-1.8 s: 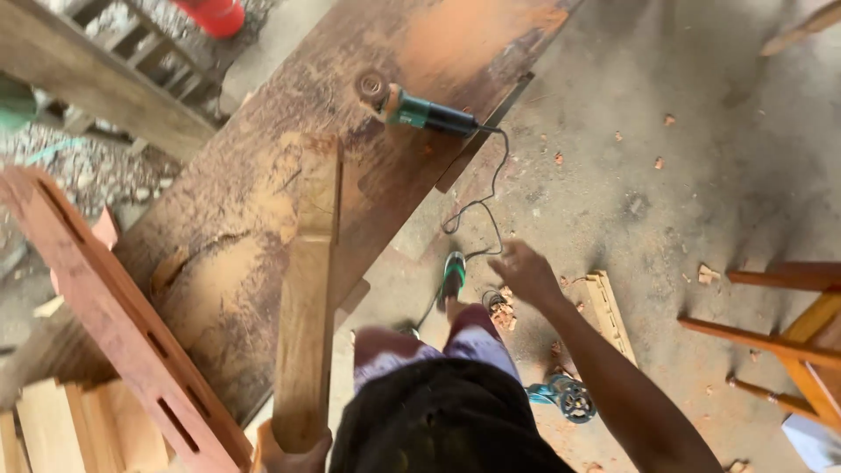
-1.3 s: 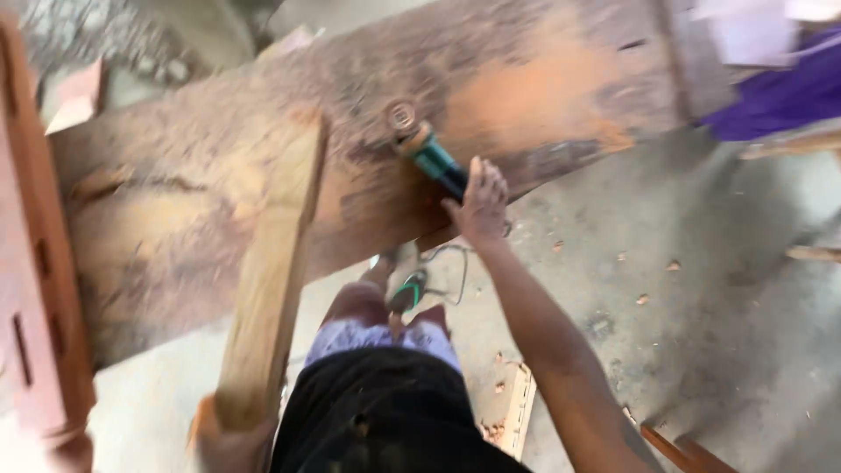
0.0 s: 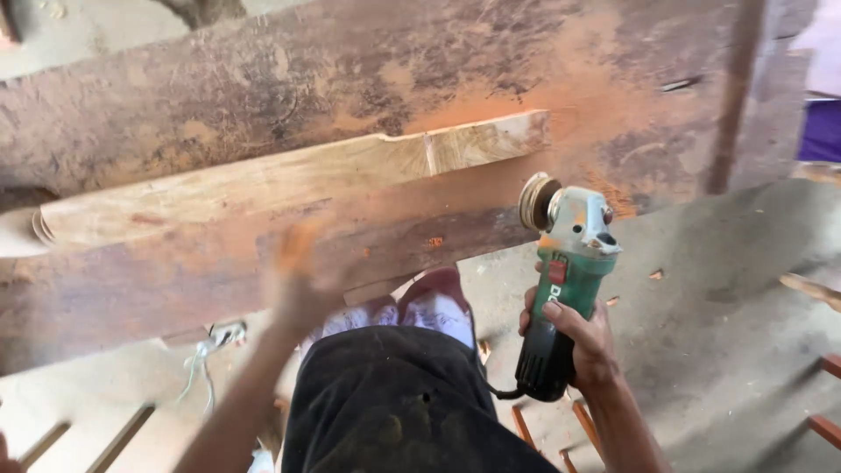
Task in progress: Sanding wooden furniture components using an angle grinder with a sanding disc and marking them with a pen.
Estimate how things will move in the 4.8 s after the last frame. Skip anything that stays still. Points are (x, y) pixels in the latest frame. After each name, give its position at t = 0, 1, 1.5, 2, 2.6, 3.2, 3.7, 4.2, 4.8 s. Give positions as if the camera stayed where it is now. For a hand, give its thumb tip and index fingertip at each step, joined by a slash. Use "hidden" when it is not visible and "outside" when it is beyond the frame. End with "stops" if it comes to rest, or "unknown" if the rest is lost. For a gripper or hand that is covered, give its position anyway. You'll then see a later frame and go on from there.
green angle grinder with sanding disc: (568, 276) (503, 200) (474, 177) (467, 156) (464, 151) (474, 151) (500, 150) (481, 164) (485, 175)
left hand: (356, 253)/(328, 213) (472, 211)/(514, 206) (498, 204)/(503, 192) (495, 185)/(500, 171) (490, 182)/(503, 170) (498, 182)/(515, 169) (522, 184)/(536, 176) (506, 198)/(517, 181) (509, 210)/(521, 192)
right hand: (551, 307)/(542, 266) (493, 257)/(497, 237) (486, 245)/(487, 223) (480, 222)/(486, 199) (477, 217)/(485, 196) (487, 216)/(502, 192) (506, 215)/(524, 196) (494, 233)/(504, 212) (500, 245)/(507, 224)

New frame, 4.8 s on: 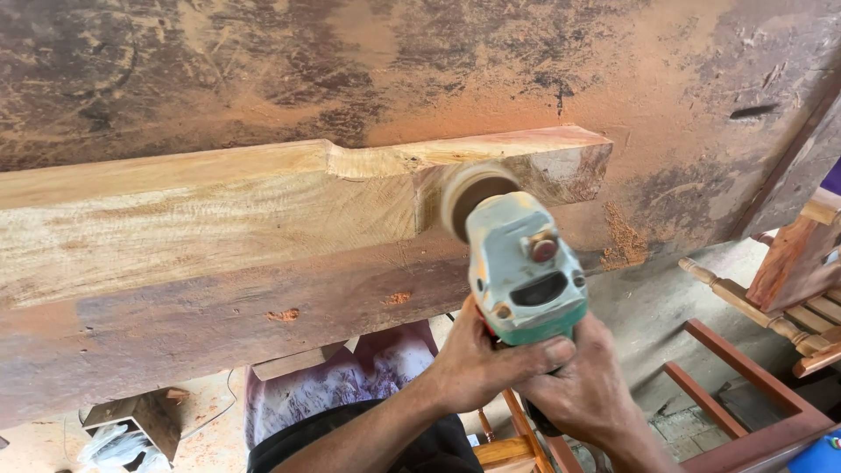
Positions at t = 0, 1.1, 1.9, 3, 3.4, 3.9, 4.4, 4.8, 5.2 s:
green angle grinder with sanding disc: (526, 286) (531, 302) (524, 292) (518, 282) (527, 281) (552, 273) (525, 262) (513, 258) (515, 256)
left hand: (564, 360)/(564, 297) (561, 367)/(556, 303) (559, 360)/(553, 290) (541, 349)/(538, 278) (549, 348)/(541, 277) (584, 338)/(571, 271) (565, 335)/(557, 269) (550, 326)/(543, 263) (548, 324)/(546, 263)
right hand: (513, 360)/(520, 317) (517, 371)/(521, 329) (505, 366)/(511, 316) (504, 353)/(510, 308) (512, 347)/(523, 309) (532, 339)/(539, 299) (507, 346)/(512, 299) (496, 344)/(504, 289) (496, 339)/(507, 289)

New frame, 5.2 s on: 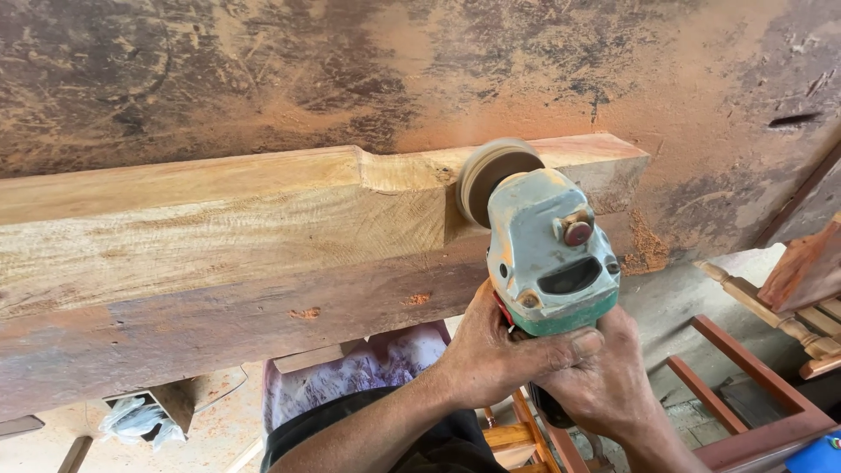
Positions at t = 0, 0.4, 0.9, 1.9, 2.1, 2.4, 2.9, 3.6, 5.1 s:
green angle grinder with sanding disc: (549, 272) (561, 277) (583, 284) (570, 310) (544, 316) (566, 311) (559, 314) (543, 313) (557, 305)
left hand: (586, 349)/(582, 282) (596, 351)/(595, 287) (627, 353)/(609, 288) (590, 385)/(581, 313) (578, 386)/(575, 323) (592, 385)/(588, 322) (585, 391)/(583, 328) (581, 389)/(574, 325) (579, 377)/(573, 304)
right hand: (524, 352)/(536, 300) (539, 353)/(547, 307) (558, 351)/(564, 314) (542, 377)/(548, 335) (526, 381)/(536, 338) (539, 381)/(545, 337) (535, 383)/(541, 339) (525, 384)/(532, 342) (535, 376)/(541, 331)

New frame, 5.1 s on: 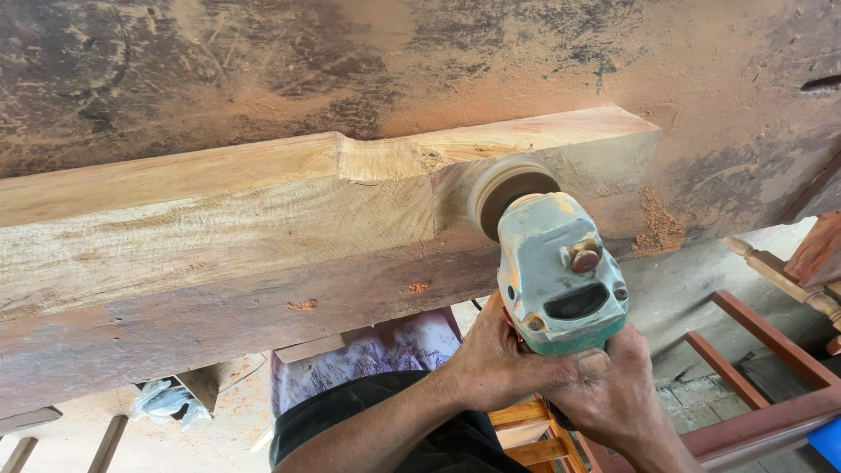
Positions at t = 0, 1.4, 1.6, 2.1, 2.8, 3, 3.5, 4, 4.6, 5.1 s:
green angle grinder with sanding disc: (560, 292) (580, 299) (563, 308) (571, 300) (545, 306) (536, 301) (528, 298) (535, 298) (557, 303) (531, 308)
left hand: (581, 370)/(576, 291) (600, 381)/(597, 317) (585, 393)/(580, 324) (594, 376)/(588, 309) (576, 384)/(575, 322) (571, 379)/(570, 319) (568, 375)/(566, 320) (562, 376)/(555, 297) (577, 386)/(575, 321) (565, 383)/(561, 316)
right hand: (537, 365)/(544, 318) (551, 364)/(551, 330) (541, 374)/(539, 340) (543, 369)/(553, 325) (526, 379)/(531, 334) (520, 379)/(527, 332) (512, 372)/(520, 331) (516, 372)/(530, 325) (534, 377)/(537, 332) (519, 380)/(523, 338)

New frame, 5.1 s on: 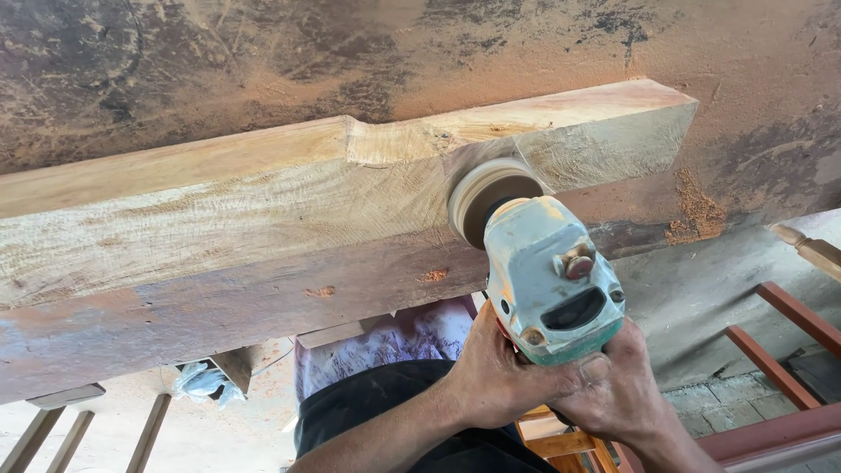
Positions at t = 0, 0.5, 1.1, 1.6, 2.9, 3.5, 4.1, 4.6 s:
green angle grinder with sanding disc: (552, 297) (555, 291) (590, 286) (553, 301) (579, 280) (562, 287) (545, 279) (547, 277)
left hand: (587, 375)/(584, 306) (582, 372)/(582, 305) (605, 376)/(601, 297) (583, 380)/(583, 318) (629, 354)/(620, 300) (599, 375)/(594, 301) (592, 364)/(587, 296) (588, 357)/(590, 296)
right hand: (539, 371)/(544, 328) (536, 363)/(542, 317) (558, 361)/(561, 320) (541, 373)/(539, 332) (569, 352)/(593, 273) (548, 364)/(551, 311) (531, 354)/(536, 302) (527, 349)/(540, 299)

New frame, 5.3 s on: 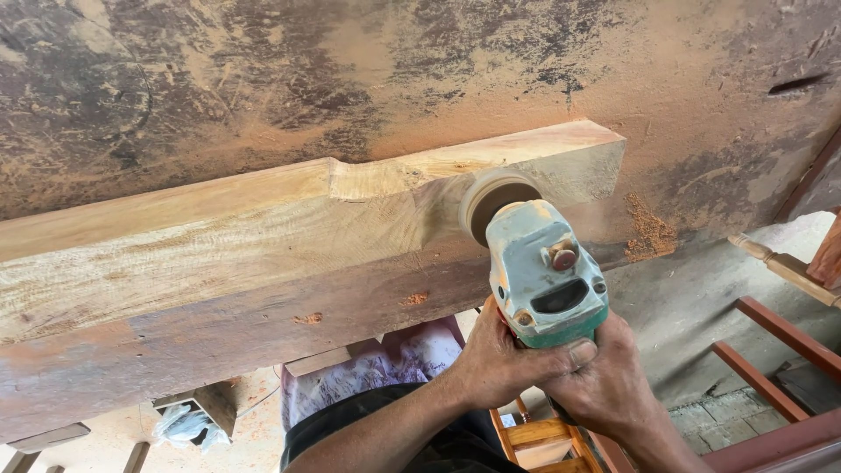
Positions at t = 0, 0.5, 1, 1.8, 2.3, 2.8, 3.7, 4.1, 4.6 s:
green angle grinder with sanding disc: (545, 289) (563, 285) (596, 277) (562, 301) (522, 311) (575, 287) (530, 294) (597, 269) (602, 257)
left hand: (581, 358)/(582, 296) (598, 353)/(597, 296) (615, 353)/(604, 286) (580, 376)/(578, 312) (569, 374)/(566, 314) (619, 349)/(607, 292) (599, 353)/(577, 268) (653, 340)/(634, 290) (641, 325)/(613, 255)
right hand: (531, 357)/(541, 312) (548, 352)/(556, 307) (566, 347)/(565, 314) (535, 368)/(537, 331) (514, 371)/(528, 322) (555, 353)/(567, 309) (535, 359)/(547, 289) (581, 335)/(587, 289) (575, 327)/(574, 293)

